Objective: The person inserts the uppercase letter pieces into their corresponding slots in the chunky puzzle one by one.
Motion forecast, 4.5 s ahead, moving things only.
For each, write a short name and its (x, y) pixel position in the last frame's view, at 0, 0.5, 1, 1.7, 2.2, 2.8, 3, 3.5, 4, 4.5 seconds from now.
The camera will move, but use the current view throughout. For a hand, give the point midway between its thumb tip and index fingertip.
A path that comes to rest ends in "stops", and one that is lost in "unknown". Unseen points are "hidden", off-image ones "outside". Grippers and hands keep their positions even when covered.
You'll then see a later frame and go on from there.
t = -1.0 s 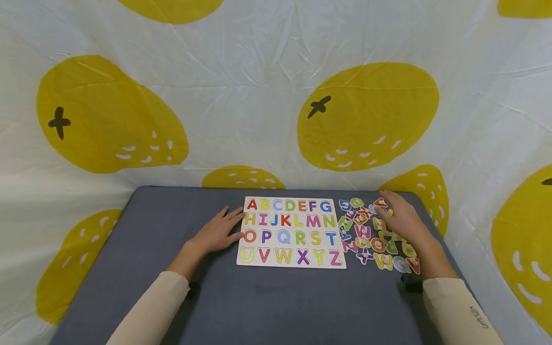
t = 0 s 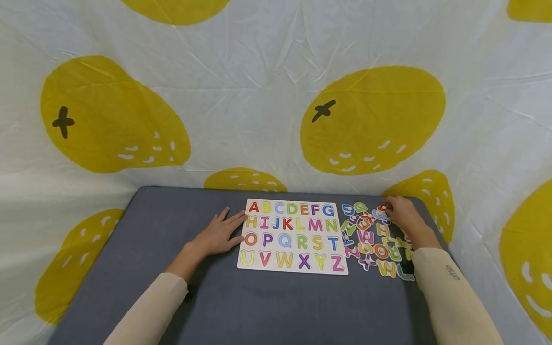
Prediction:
red letter A piece: (382, 207) (384, 204) (372, 205) (328, 210) (289, 209) (261, 206) (253, 206) stops
right hand: (391, 210) (392, 206) (379, 207) (334, 212) (294, 212) (266, 208) (261, 208) (258, 207) (261, 206) (297, 201)

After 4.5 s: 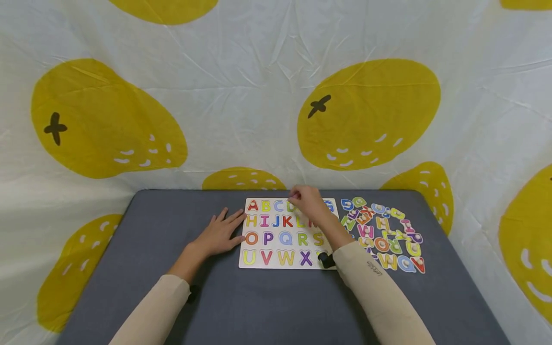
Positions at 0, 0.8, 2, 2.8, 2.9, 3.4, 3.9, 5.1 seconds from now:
yellow letter B piece: (398, 213) hidden (395, 207) (332, 203) (323, 204) (287, 205) (267, 207) (265, 206)
right hand: (296, 198) (381, 202) (405, 210) (340, 203) (330, 203) (291, 206) (271, 206) (282, 198)

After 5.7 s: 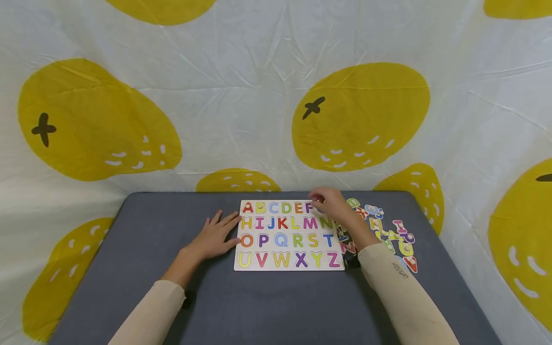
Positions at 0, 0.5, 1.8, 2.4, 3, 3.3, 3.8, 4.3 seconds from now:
light blue letter C piece: (370, 209) hidden (371, 206) (340, 206) (300, 211) (285, 210) (274, 208) (272, 208)
right hand: (316, 200) (363, 202) (379, 207) (350, 208) (306, 212) (291, 212) (280, 210) (279, 209)

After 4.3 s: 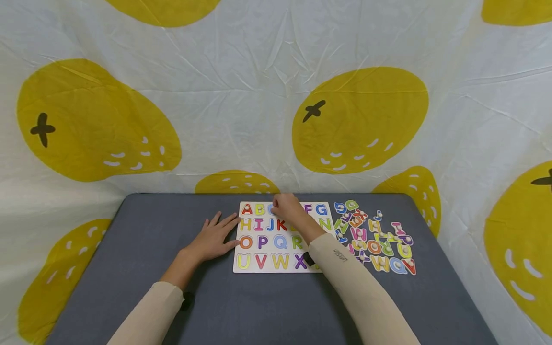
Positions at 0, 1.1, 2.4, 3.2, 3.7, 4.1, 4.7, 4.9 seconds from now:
green letter D piece: (352, 205) hidden (351, 205) (341, 205) (317, 210) (300, 211) (285, 209) (285, 209)
right hand: (279, 211) (322, 198) (357, 205) (349, 204) (323, 210) (306, 211) (291, 210) (290, 210)

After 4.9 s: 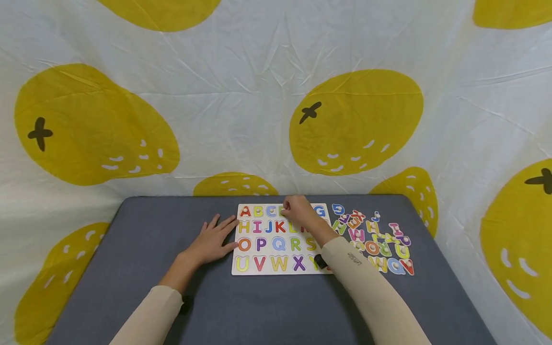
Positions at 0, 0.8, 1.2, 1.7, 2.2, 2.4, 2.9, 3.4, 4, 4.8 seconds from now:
orange letter E piece: (354, 222) (354, 222) (354, 222) (354, 222) (354, 222) (353, 221) (351, 219) (327, 216) (301, 211) (295, 210)
right hand: (289, 212) (309, 206) (340, 208) (366, 216) (360, 223) (359, 223) (359, 221) (334, 218) (307, 213) (300, 212)

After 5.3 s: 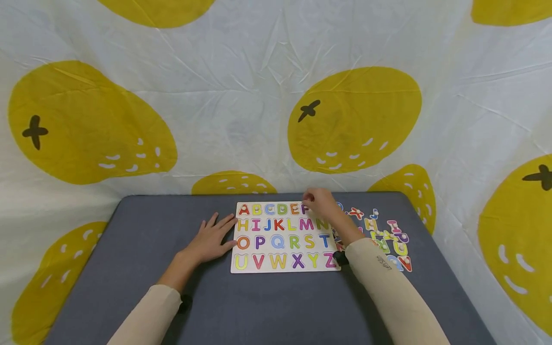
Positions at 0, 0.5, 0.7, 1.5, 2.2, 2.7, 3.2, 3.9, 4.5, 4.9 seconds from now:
purple letter F piece: (342, 215) (342, 215) (342, 215) (342, 215) (326, 211) (309, 209) stops
right hand: (309, 202) (339, 199) (347, 204) (349, 215) (332, 213) (316, 210) (311, 210) (327, 205) (345, 206) (343, 207)

